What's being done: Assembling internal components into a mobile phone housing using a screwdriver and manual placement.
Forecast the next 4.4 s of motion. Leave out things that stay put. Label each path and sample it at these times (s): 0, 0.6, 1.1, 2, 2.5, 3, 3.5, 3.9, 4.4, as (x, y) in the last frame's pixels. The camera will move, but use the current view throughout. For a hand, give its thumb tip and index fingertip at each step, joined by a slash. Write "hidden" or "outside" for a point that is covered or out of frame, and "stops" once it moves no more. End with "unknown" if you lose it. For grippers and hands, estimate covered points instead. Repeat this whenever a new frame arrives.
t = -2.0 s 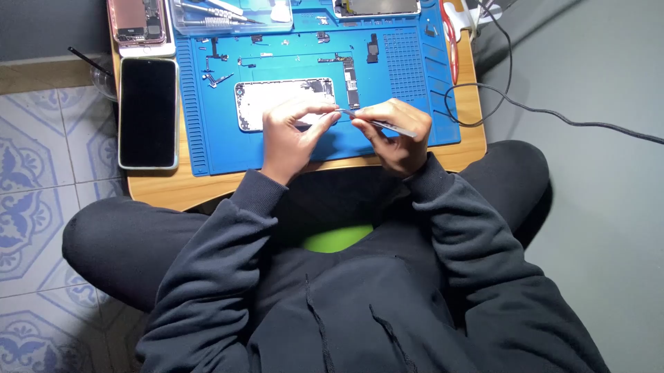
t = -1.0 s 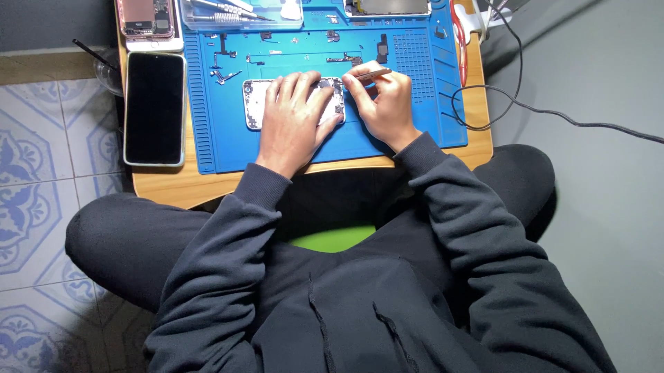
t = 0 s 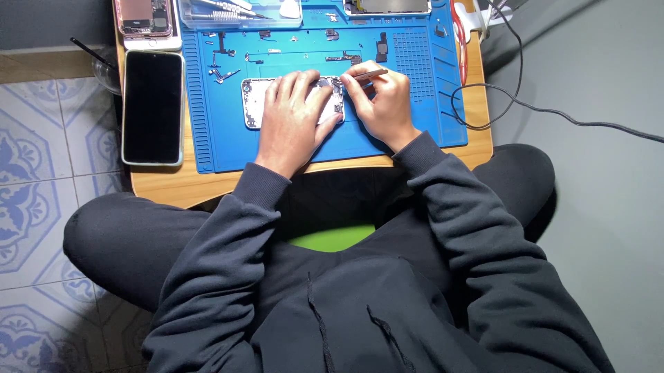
metal tweezers: (365, 76) (365, 76) (370, 77) (434, 48) (426, 41) (425, 57) stops
blue screwdriver: hidden hidden hidden outside outside outside outside outside (355, 56)
left hand: (339, 112)/(328, 88) (339, 113)/(328, 88) (339, 113)/(328, 88) (339, 114)/(328, 93) (344, 119)/(326, 93) stops
right hand: (344, 75)/(346, 79) (344, 75)/(345, 79) (347, 74)/(348, 78) (430, 40)/(429, 32) (426, 51)/(425, 37) outside outside outside (351, 62)/(356, 43)

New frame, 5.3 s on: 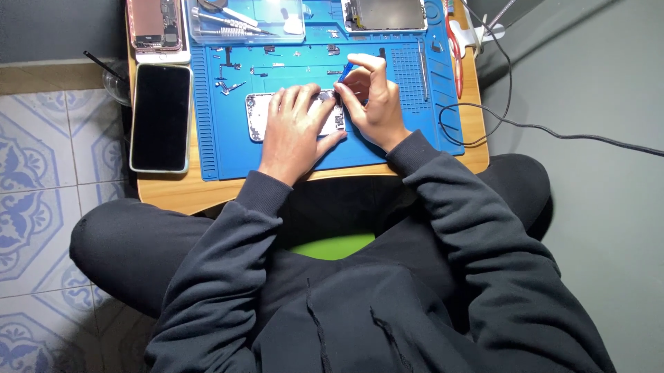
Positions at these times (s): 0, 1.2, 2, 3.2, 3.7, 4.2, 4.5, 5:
blue screwdriver: (343, 75) (341, 78) (339, 78) (359, 84) (362, 82) stops
left hand: (344, 132)/(330, 99) (343, 133)/(329, 100) (344, 132)/(331, 100) (336, 111)/(335, 103) stops
right hand: (336, 87)/(350, 60) (335, 87)/(347, 63) (337, 82)/(339, 63) (355, 88)/(362, 55) (361, 84)/(368, 52) stops

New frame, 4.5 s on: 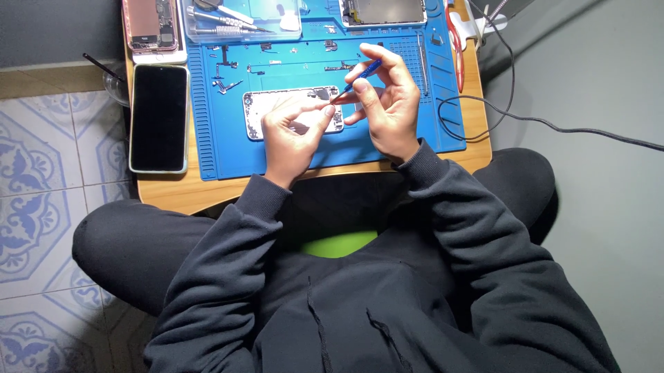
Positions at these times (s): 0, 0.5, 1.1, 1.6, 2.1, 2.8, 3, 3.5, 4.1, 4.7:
blue screwdriver: (359, 78) (361, 79) (361, 80) (362, 79) (361, 79) (359, 80) (359, 81) (352, 67) (341, 71) (338, 71)
left hand: (332, 107)/(331, 104) (335, 108)/(330, 101) (336, 109)/(330, 102) (336, 109)/(331, 103) (335, 108)/(331, 101) (333, 108)/(329, 102) (333, 107)/(328, 101) (349, 129)/(327, 96) (343, 124)/(326, 97) (342, 125)/(327, 99)
right hand: (357, 80)/(364, 48) (361, 79)/(368, 47) (361, 80)/(367, 48) (361, 79)/(367, 48) (360, 80)/(366, 49) (358, 80)/(364, 51) (358, 79)/(364, 51) (350, 69)/(350, 46) (339, 74)/(335, 50) (339, 73)/(334, 51)

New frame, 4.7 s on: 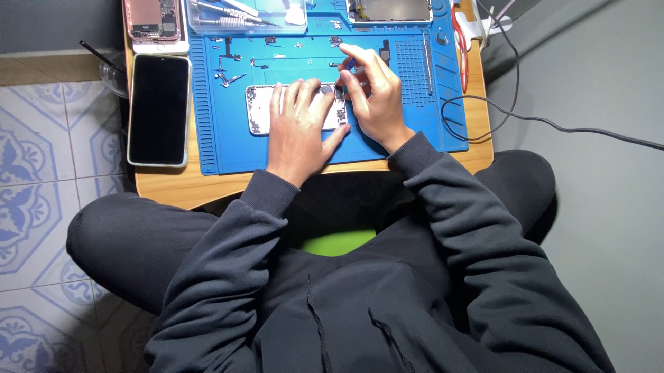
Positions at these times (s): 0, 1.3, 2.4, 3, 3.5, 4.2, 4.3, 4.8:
right hand: (345, 70)/(341, 48) (333, 64)/(338, 59) (334, 61)/(337, 52) (335, 61)/(335, 53) (330, 67)/(333, 58) (330, 66)/(338, 59) (336, 62)/(338, 54) (349, 59)/(352, 46)

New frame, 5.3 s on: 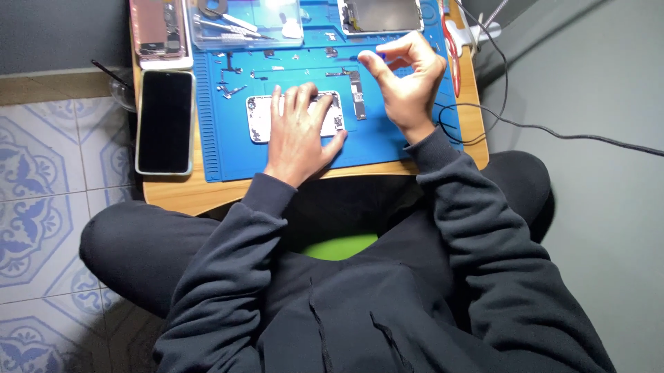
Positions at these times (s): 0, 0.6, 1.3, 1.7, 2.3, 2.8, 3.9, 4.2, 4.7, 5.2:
silver phone housing: (295, 117) (295, 117) (297, 116) (296, 119) (307, 55) (328, 61) (305, 98) stops
metal tweezers: (420, 70) (420, 70) (420, 70) (420, 70) (420, 70) (420, 70) (415, 44) (371, 33) (365, 36) (364, 35)
blue screwdriver: (371, 57) (253, 9) (246, 9) stops
left hand: (345, 131)/(330, 97) (343, 131)/(322, 114) (344, 134)/(319, 101) (340, 141)/(321, 97) (310, 92)/(247, 68) (319, 110)/(295, 75) (274, 114)/(276, 98) stops
right hand: (362, 52)/(379, 54) (267, 12)/(263, 6) (284, 29)/(286, 28) (337, 101)/(336, 89) (355, 70)/(350, 64) (309, 115)/(317, 113) (417, 45)/(420, 51) (371, 32)/(372, 32) (361, 34)/(364, 34) (362, 34)/(363, 36)

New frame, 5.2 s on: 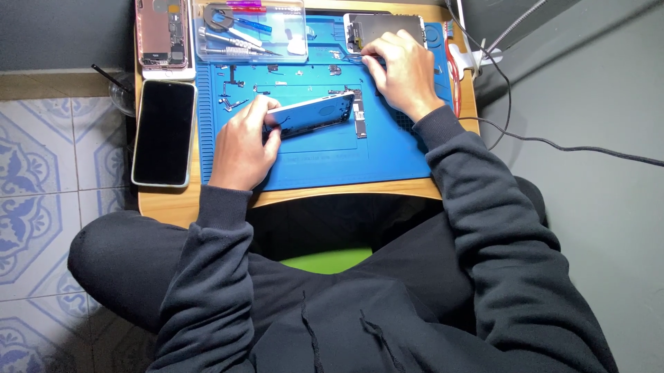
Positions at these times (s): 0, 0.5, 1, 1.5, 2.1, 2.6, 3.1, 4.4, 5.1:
metal tweezers: (368, 56) (365, 51) (363, 50) (363, 50) (365, 46) (341, 142) (342, 149) (343, 150) (326, 143)
tiny silver part: hidden hidden hidden (337, 54) (335, 43) (308, 142) (311, 142) (312, 146) (295, 142)
left hand: (274, 130)/(276, 115) (274, 129)/(276, 114) (274, 130)/(276, 116) (274, 130)/(276, 116) (274, 129)/(276, 114) (274, 127)/(276, 106) (272, 124)/(276, 101) (274, 124)/(275, 100) (267, 125)/(277, 95)
right hand: (366, 54)/(367, 56) (360, 49)/(363, 50) (359, 47)/(362, 47) (360, 48)/(361, 49) (365, 42)/(366, 42) (343, 141)/(342, 138) (338, 151)/(337, 146) (343, 148)/(344, 146) (322, 142)/(326, 140)

